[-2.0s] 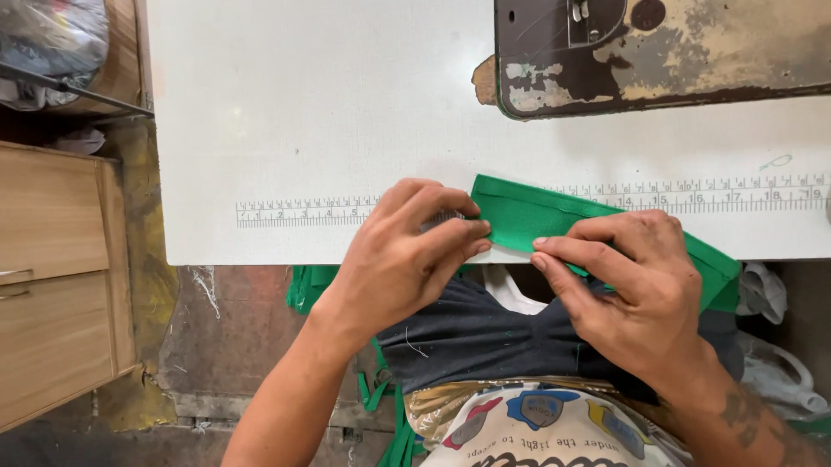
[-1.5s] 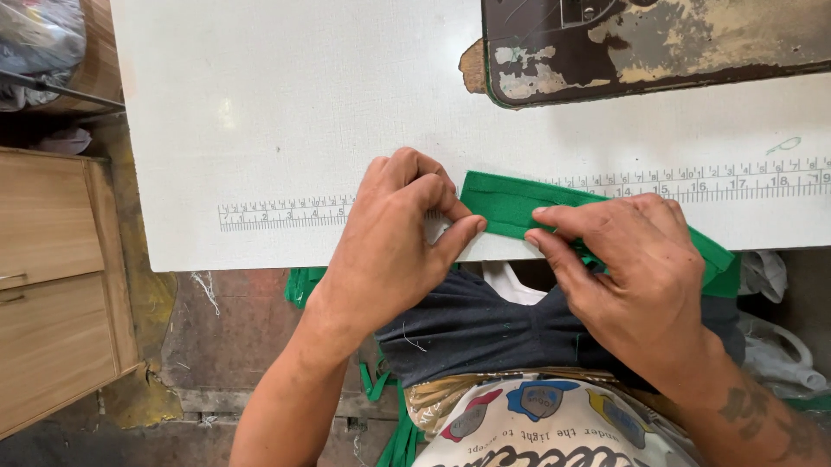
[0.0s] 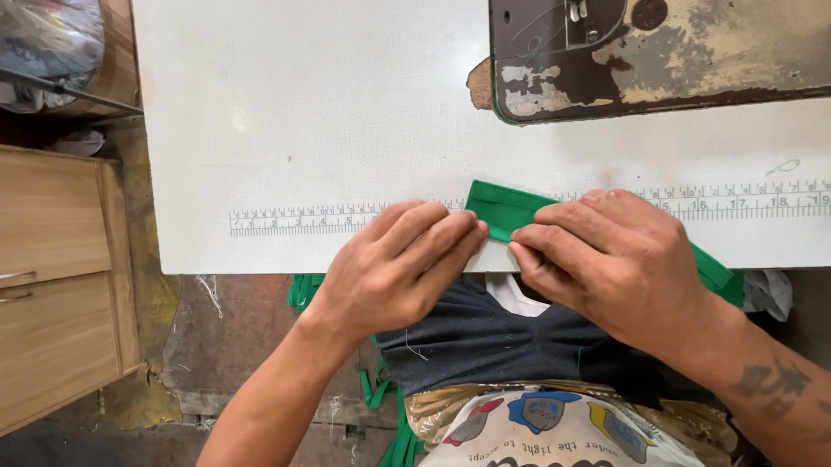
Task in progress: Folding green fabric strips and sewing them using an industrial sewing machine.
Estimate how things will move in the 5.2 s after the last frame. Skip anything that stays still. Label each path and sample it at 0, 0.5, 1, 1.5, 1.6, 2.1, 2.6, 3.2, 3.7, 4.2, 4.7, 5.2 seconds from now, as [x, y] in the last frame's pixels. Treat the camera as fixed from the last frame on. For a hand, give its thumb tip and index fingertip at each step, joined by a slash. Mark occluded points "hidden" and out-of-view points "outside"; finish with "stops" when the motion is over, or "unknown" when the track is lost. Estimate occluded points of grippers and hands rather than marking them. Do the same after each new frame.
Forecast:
long green fabric strip: [513, 210] [513, 209] [536, 214] [512, 213] [517, 213] [541, 226] [534, 236] [508, 232] [494, 223] [535, 151] [631, 214] [618, 201]
left hand: [474, 242]/[481, 227] [477, 215]/[469, 215] [473, 221]/[469, 224] [483, 237]/[460, 234] [488, 231]/[460, 227] [487, 220]/[511, 195] [482, 212]/[528, 204] [479, 213]/[492, 232] [471, 261]/[479, 234] [530, 227]/[525, 163] [553, 135]/[581, 93] [555, 152]/[570, 103]
right hand: [509, 240]/[527, 240] [514, 243]/[528, 235] [535, 234]/[556, 171] [512, 249]/[521, 237] [512, 245]/[521, 240] [530, 252]/[561, 165] [506, 255]/[541, 214] [512, 256]/[505, 242] [506, 258]/[502, 240] [534, 186]/[544, 183] [602, 142]/[593, 89] [595, 138]/[588, 76]

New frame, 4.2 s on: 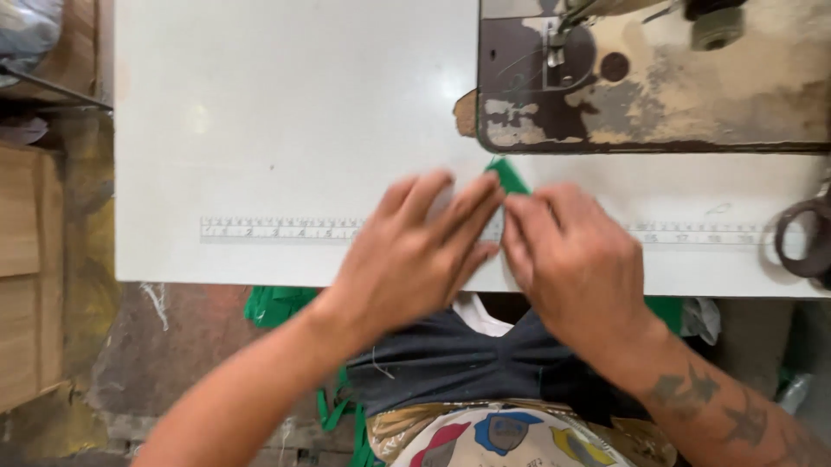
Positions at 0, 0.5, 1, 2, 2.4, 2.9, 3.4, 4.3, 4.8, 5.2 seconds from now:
long green fabric strip: [509, 179] [592, 242] [582, 229] [584, 238] [595, 234] [591, 234] [589, 232] [595, 211] [591, 217] [590, 219]
left hand: [502, 249]/[499, 189] [526, 166]/[552, 130] [528, 181]/[542, 138] [537, 79]/[533, 17] [569, 58]/[547, 88] [538, 155]/[549, 125] [526, 166]/[556, 134] [516, 52]/outside [496, 18]/[498, 20] [489, 19]/[492, 13]
right hand: [507, 211]/[516, 209] [569, 175]/[563, 128] [562, 172]/[558, 116] [551, 174]/[558, 121] [558, 169]/[564, 122] [555, 172]/[564, 121] [558, 174]/[559, 103] [568, 122]/[560, 80] [572, 122]/[555, 98] [574, 122]/[555, 92]

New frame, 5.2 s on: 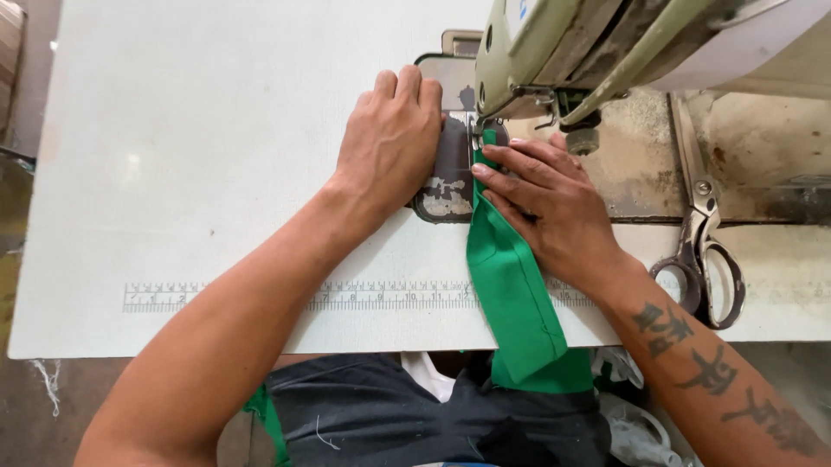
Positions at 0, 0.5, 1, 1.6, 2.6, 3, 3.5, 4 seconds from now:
long green fabric strip: [509, 279] [493, 272] [490, 303] [486, 290] [487, 285] [488, 264] [490, 265] [488, 284]
left hand: [420, 108]/[423, 103] [425, 369]/[431, 359] [481, 373]/[462, 336] [473, 381]/[475, 342] [467, 373]/[460, 356] [471, 373]/[468, 346] [477, 378]/[469, 345] [468, 262]/[494, 229]
right hand: [491, 196]/[474, 171] [505, 315]/[527, 320] [508, 350]/[525, 338] [484, 354]/[503, 348] [493, 362]/[488, 347] [484, 281]/[479, 224] [481, 284]/[480, 231] [480, 311]/[480, 255]

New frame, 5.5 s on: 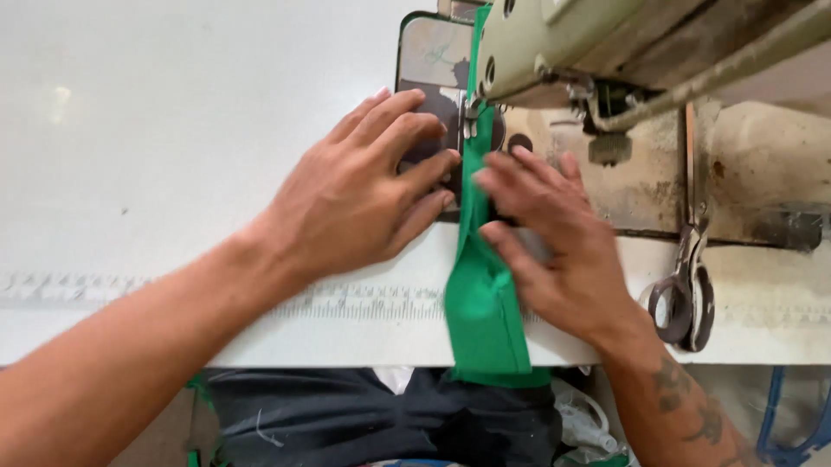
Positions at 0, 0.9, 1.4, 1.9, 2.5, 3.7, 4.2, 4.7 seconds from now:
long green fabric strip: [478, 272] [467, 319] [466, 309] [467, 295] [465, 288] [475, 246] [474, 182] [472, 201]
left hand: [451, 199]/[452, 155] [455, 420]/[453, 379] [457, 432]/[454, 381] [444, 392]/[462, 342] [446, 410]/[459, 349] [470, 37]/[450, 46] [490, 9]/outside outside
right hand: [487, 231]/[480, 178] [475, 405]/[492, 397] [461, 412]/[467, 394] [465, 406]/[479, 389] [448, 412]/[462, 401] [457, 347]/[463, 288] [457, 272]/[458, 211] [467, 229]/[463, 173]

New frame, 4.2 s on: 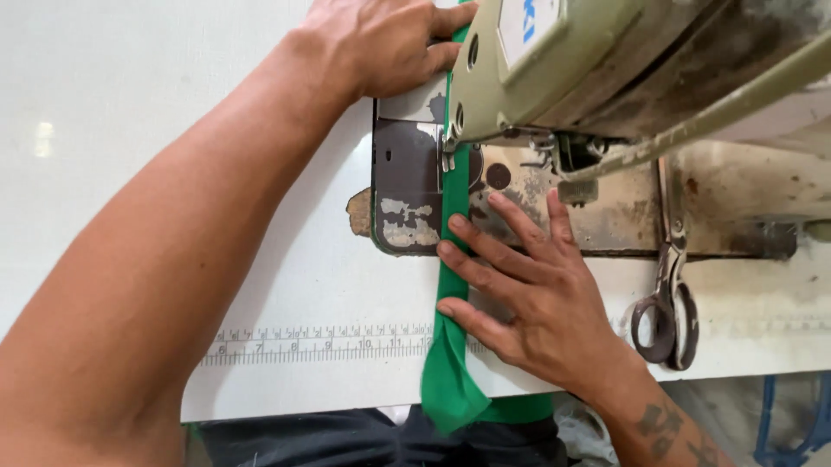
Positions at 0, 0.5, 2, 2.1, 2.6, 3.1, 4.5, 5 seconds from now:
long green fabric strip: [454, 214] [453, 234] [453, 346] [452, 340] [453, 331] [455, 327] [459, 349] [459, 270]
left hand: [460, 46]/[479, 1] [460, 14]/[410, 16] [441, 455]/[444, 421] [440, 452]/[445, 418] [429, 450]/[442, 415] [433, 447]/[443, 423] [435, 456]/[449, 407] [460, 85]/[474, 62]
right hand: [442, 305]/[439, 247] [449, 262]/[441, 208] outside outside outside outside [445, 377]/[448, 313] [442, 377]/[449, 318]

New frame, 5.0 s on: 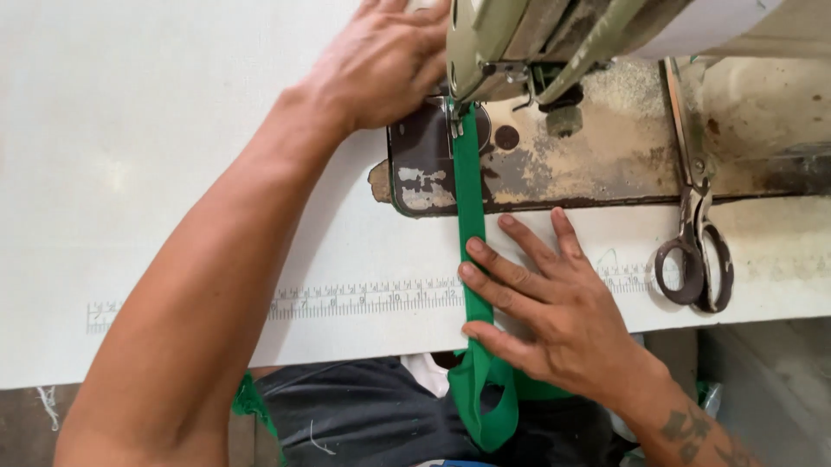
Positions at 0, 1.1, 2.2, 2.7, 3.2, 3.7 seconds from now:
long green fabric strip: [471, 227] [466, 196] [473, 306] [471, 295] [473, 287] [474, 283]
right hand: [465, 329]/[462, 267] [462, 221]/[448, 165] [496, 428]/[508, 425] [485, 442]/[487, 423] [475, 424]/[482, 419] [471, 415]/[487, 426]

